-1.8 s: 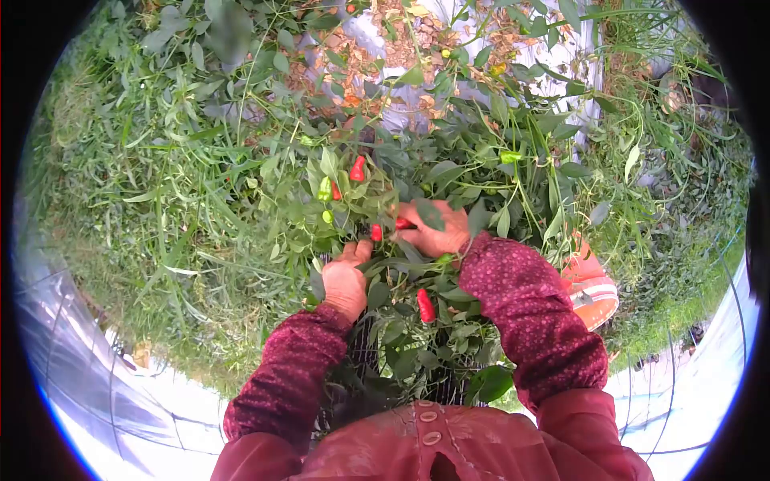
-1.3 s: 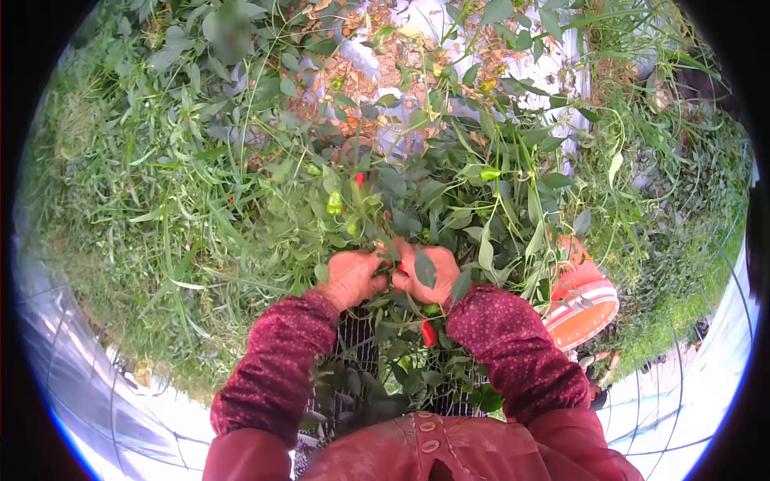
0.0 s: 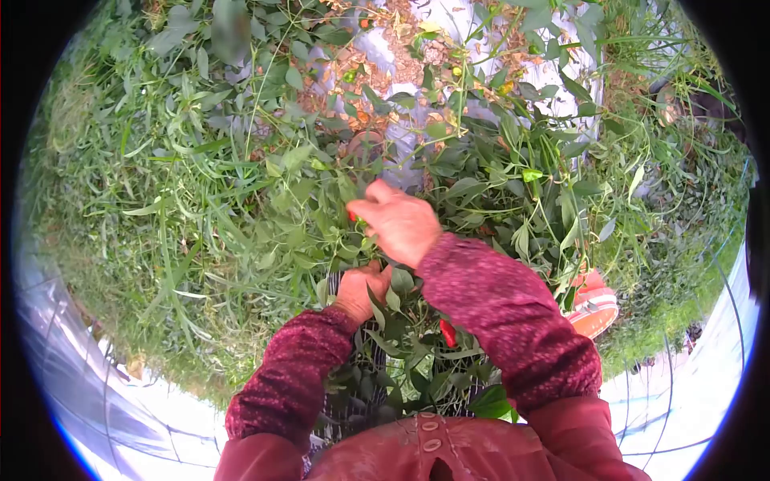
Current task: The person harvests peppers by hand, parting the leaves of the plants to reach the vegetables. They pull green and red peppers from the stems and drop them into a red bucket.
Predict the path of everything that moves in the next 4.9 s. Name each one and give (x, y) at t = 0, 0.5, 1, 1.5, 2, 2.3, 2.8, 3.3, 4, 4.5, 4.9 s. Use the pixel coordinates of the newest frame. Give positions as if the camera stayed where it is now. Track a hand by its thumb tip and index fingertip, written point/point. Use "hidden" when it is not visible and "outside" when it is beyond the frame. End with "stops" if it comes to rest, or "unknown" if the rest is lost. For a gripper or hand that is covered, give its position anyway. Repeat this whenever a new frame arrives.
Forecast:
leafy pepper plant branch: (337, 222) (353, 233) (365, 241) (351, 232) (352, 226) (352, 216) (358, 198) (353, 211) (330, 241) (348, 243) (347, 238)
red pepper: (396, 199) (396, 199) (396, 199) (383, 207) (395, 223) (403, 233) (418, 253) (432, 255) hidden hidden hidden
red pepper: (353, 214) (353, 214) (353, 214) (353, 214) (353, 214) (353, 214) (410, 218) hidden hidden hidden hidden
handful of green peppers: hidden hidden hidden hidden hidden hidden hidden hidden hidden (332, 169) (323, 192)
left hand: (387, 288)/(389, 270) (382, 290)/(385, 277) (384, 294)/(392, 259) (383, 294)/(375, 277) (379, 294)/(377, 282) (375, 290)/(378, 270) (392, 255)/(407, 218) (413, 263)/(402, 257) (366, 312)/(371, 276) (326, 159)/(320, 170) (328, 178)/(322, 181)
right hand: (377, 220)/(366, 207) (374, 270)/(382, 251) (383, 344)/(380, 331) (390, 217)/(378, 197) (403, 269)/(405, 254) (400, 262)/(402, 249) (401, 258)/(404, 240) (425, 255)/(429, 240) (368, 238)/(363, 225) stops

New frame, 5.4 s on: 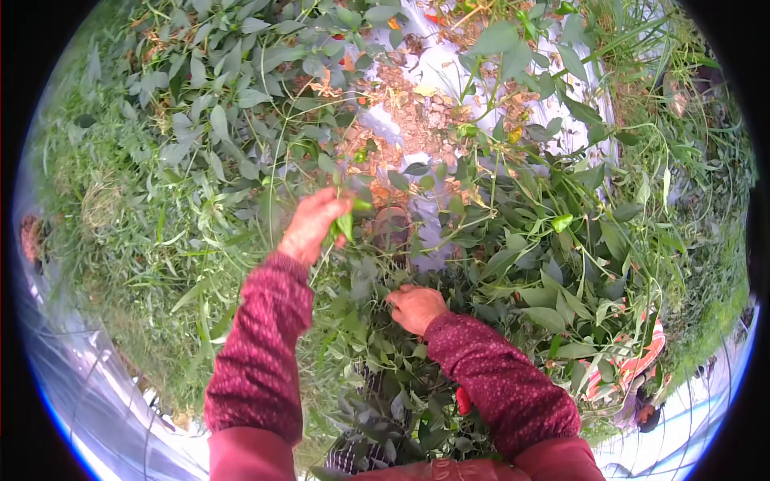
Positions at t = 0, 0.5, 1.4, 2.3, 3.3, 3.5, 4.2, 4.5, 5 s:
leafy pepper plant branch: (373, 313) (389, 316) (406, 331) hidden hidden hidden hidden hidden hidden
handful of green peppers: (345, 221) (350, 230) (360, 248) (653, 393) hidden hidden hidden hidden hidden
left hand: (351, 203)/(355, 199) (367, 164)/(355, 153) (364, 236)/(368, 216) (656, 407)/(665, 386) (544, 323)/(557, 287) (521, 340)/(534, 307) (567, 123)/(561, 103) (537, 92)/(515, 81) (538, 84)/(531, 84)
right hand: (395, 313)/(394, 300) (392, 312)/(394, 301) (450, 273)/(438, 266) (653, 394)/(655, 374) (585, 382)/(578, 376) (653, 351)/(652, 334) (485, 305)/(489, 272) (498, 295)/(500, 264) (512, 283)/(511, 257)

